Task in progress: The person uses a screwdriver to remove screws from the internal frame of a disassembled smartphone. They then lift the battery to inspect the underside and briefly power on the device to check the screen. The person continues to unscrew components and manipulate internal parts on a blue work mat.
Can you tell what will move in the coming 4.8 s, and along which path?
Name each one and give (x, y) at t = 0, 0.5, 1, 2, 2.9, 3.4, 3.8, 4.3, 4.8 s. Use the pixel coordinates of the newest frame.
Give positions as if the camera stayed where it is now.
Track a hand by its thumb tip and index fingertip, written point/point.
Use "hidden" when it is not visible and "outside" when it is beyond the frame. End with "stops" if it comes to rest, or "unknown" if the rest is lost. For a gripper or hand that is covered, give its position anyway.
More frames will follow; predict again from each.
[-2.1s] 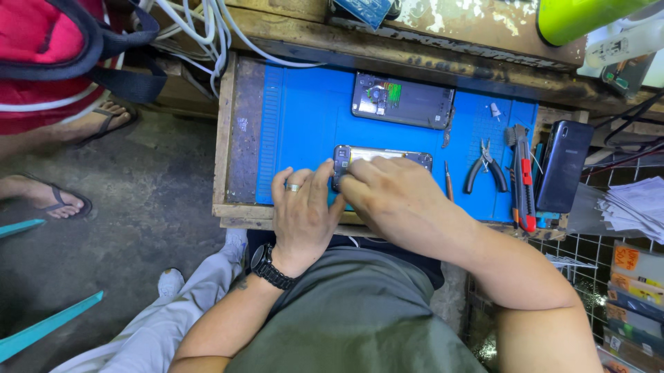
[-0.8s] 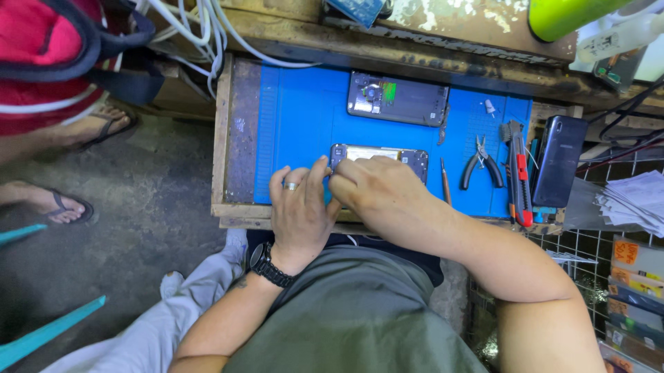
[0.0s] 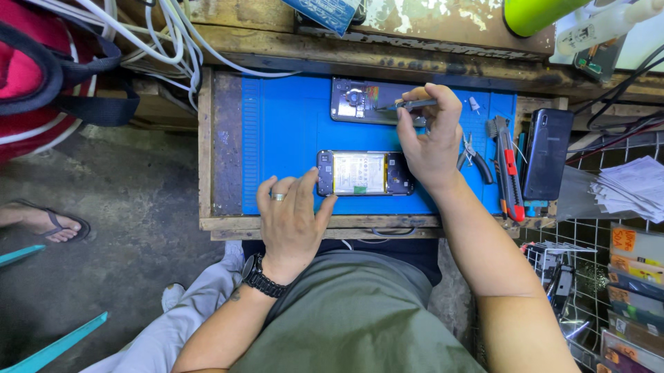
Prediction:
gray precision screwdriver: (409, 105) (418, 112) (377, 168) (377, 173) (369, 176) (339, 196) hidden hidden hidden
left hand: (332, 198)/(315, 169) (333, 198)/(316, 169) (333, 197)/(323, 181) (321, 197)/(318, 188) stops
right hand: (400, 111)/(430, 84) (407, 120)/(439, 95) (369, 178)/(396, 143) (370, 179)/(397, 147) (361, 182)/(383, 150) (351, 205)/(352, 189) (345, 217)/(345, 207) (339, 205)/(346, 197) (344, 204)/(342, 195)

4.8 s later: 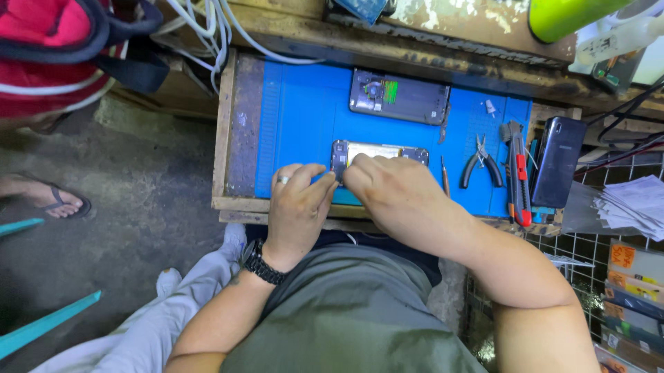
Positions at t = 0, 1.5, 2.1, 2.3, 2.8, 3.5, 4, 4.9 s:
gray precision screwdriver: hidden hidden (372, 180) (370, 180) (370, 179) (371, 182) (365, 150) (350, 152)
right hand: (361, 192)/(360, 182) (367, 196)/(359, 182) (364, 189)/(391, 163) (363, 188)/(388, 162) (364, 189)/(391, 162) (365, 189)/(391, 165) (359, 156)/(381, 132) (348, 160)/(353, 142)

